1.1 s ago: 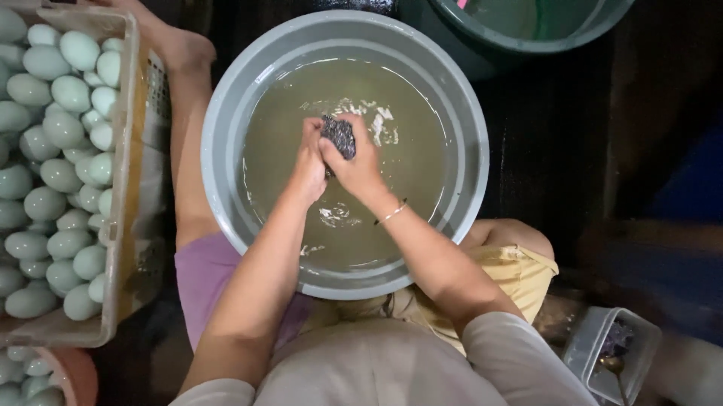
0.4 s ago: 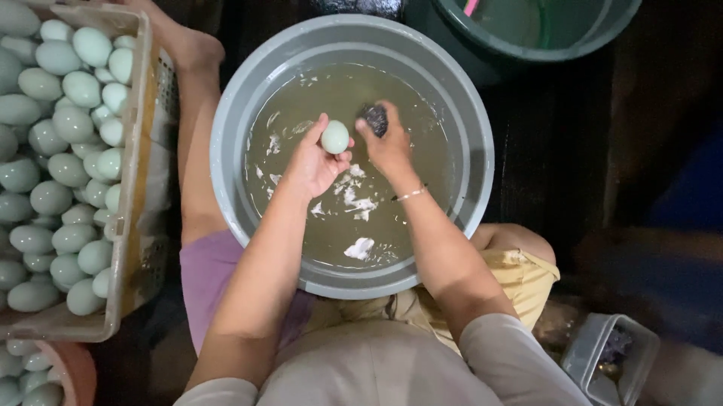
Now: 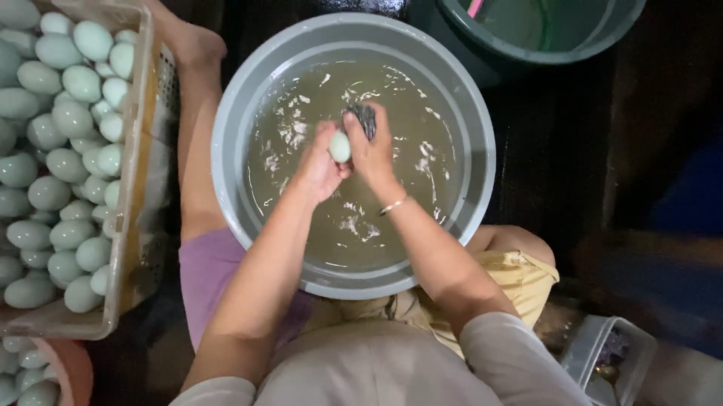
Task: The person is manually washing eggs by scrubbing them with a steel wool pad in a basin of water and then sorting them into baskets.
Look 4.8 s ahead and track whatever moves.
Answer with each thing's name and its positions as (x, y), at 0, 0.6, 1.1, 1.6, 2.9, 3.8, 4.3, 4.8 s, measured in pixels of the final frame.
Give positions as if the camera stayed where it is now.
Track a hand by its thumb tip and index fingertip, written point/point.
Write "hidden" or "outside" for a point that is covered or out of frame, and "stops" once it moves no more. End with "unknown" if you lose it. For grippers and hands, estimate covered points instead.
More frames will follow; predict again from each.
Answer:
pale blue-green egg: (339, 145) (335, 148) (343, 144) (325, 136) (326, 137) (331, 146) (334, 151) (327, 140)
steel wool pad: (361, 120) (349, 124) (368, 117) (359, 131) (383, 129) (340, 136) (360, 124) (366, 128)
left hand: (329, 116)/(340, 130) (325, 117)/(339, 123) (326, 118)/(340, 129) (313, 111)/(332, 128) (313, 117)/(332, 116) (301, 113)/(337, 127) (323, 114)/(342, 131) (313, 119)/(333, 134)
right hand: (349, 112)/(360, 100) (344, 126)/(356, 109) (352, 118)/(370, 101) (342, 132)/(355, 110) (368, 134)/(387, 119) (343, 126)/(361, 110) (344, 126)/(362, 110) (353, 130)/(366, 120)

